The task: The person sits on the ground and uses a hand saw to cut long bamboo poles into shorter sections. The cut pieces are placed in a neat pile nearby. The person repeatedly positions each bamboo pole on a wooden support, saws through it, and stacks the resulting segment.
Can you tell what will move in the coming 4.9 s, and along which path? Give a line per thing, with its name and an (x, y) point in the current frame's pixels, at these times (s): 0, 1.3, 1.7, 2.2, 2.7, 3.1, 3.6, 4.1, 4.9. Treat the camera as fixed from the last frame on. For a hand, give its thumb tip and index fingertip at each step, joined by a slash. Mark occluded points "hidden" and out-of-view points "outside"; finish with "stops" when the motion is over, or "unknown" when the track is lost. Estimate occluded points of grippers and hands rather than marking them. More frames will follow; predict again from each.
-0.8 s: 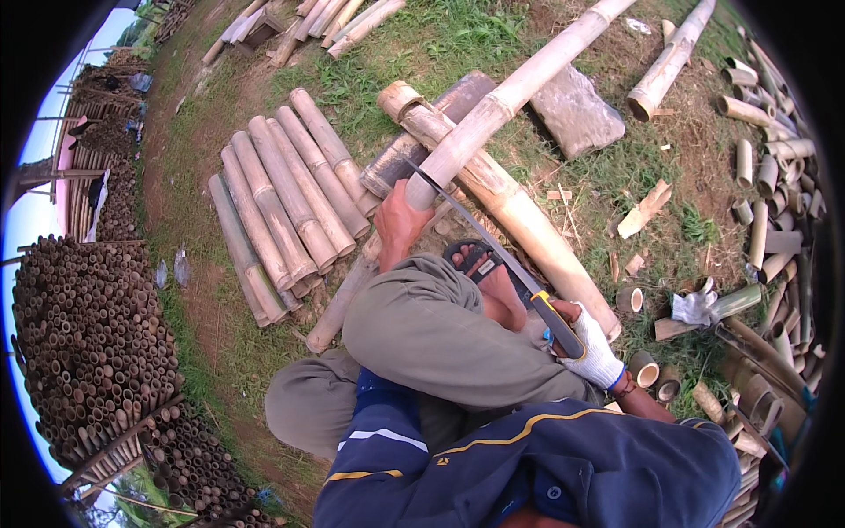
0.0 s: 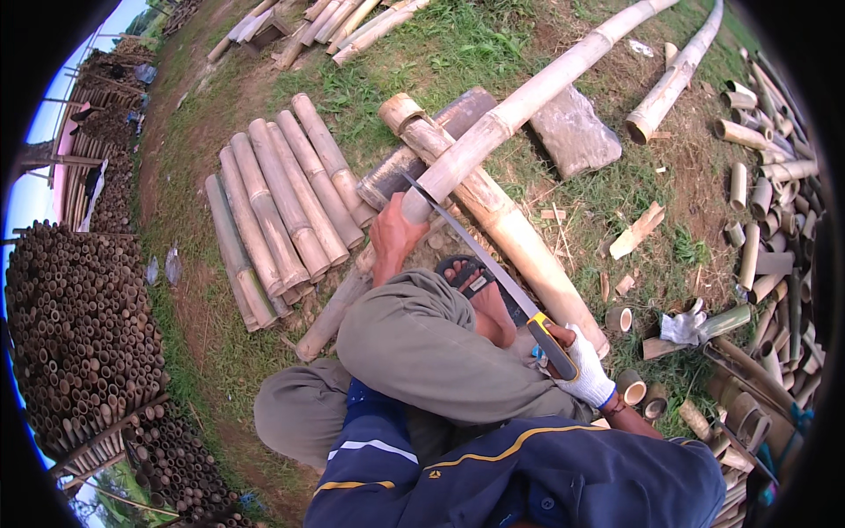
hand saw with yellow and black handle: (502, 276) (482, 259) (482, 258) (475, 243) (453, 215) (456, 204) (445, 198) (432, 177) (418, 176)
short bamboo segment: (357, 277) (357, 279) (354, 279) (346, 291) (268, 267) (172, 300) (155, 329) (232, 297) (225, 277)
left hand: (427, 222)/(406, 196) (425, 216)/(404, 192) (421, 217)/(400, 193) (411, 227)/(388, 199) (282, 195)/(248, 180) (104, 265)/(98, 273) (123, 356)/(138, 375) (262, 354)/(281, 333) (281, 310)/(284, 311)
right hand: (543, 360)/(543, 323) (516, 336)/(516, 296) (522, 339)/(520, 298) (494, 270)/(491, 242) (508, 266)/(507, 241) (513, 262)/(513, 248) (516, 258)/(517, 242) stops

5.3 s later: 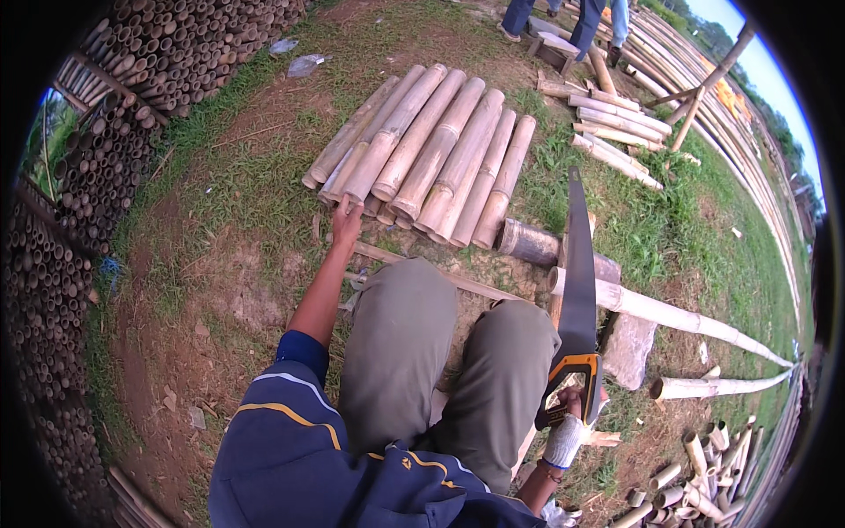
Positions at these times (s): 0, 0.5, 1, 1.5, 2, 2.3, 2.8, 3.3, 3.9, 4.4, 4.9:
hand saw with yellow and black handle: (578, 304) (632, 407) (619, 395) (616, 394) (618, 391) (617, 391) (618, 390) (619, 390) (615, 388) (615, 391) (611, 399)
short bamboo segment: (391, 132) (477, 153) stops
long bamboo pole: (673, 315) (673, 315) (673, 315) (704, 339) (706, 341) (703, 342) (697, 339) (676, 330) (649, 308) (627, 299) (601, 286)
left hand: (349, 200)/(340, 195) (393, 207)/(385, 198) (523, 271)/(532, 246) (541, 290)/(547, 260) (540, 295)/(547, 263) (535, 294)/(542, 262) (468, 268)/(479, 241) (418, 248)/(423, 236) (445, 273)/(461, 231) (429, 270)/(444, 237) (371, 256)/(379, 206)
right hand: (571, 389)/(586, 381) (575, 420)/(602, 414) (528, 380)/(557, 371) (528, 376)/(552, 369) (529, 373)/(553, 367) (529, 373)/(553, 367) (528, 374)/(553, 366) (528, 375)/(554, 367) (529, 377)/(556, 372) stops

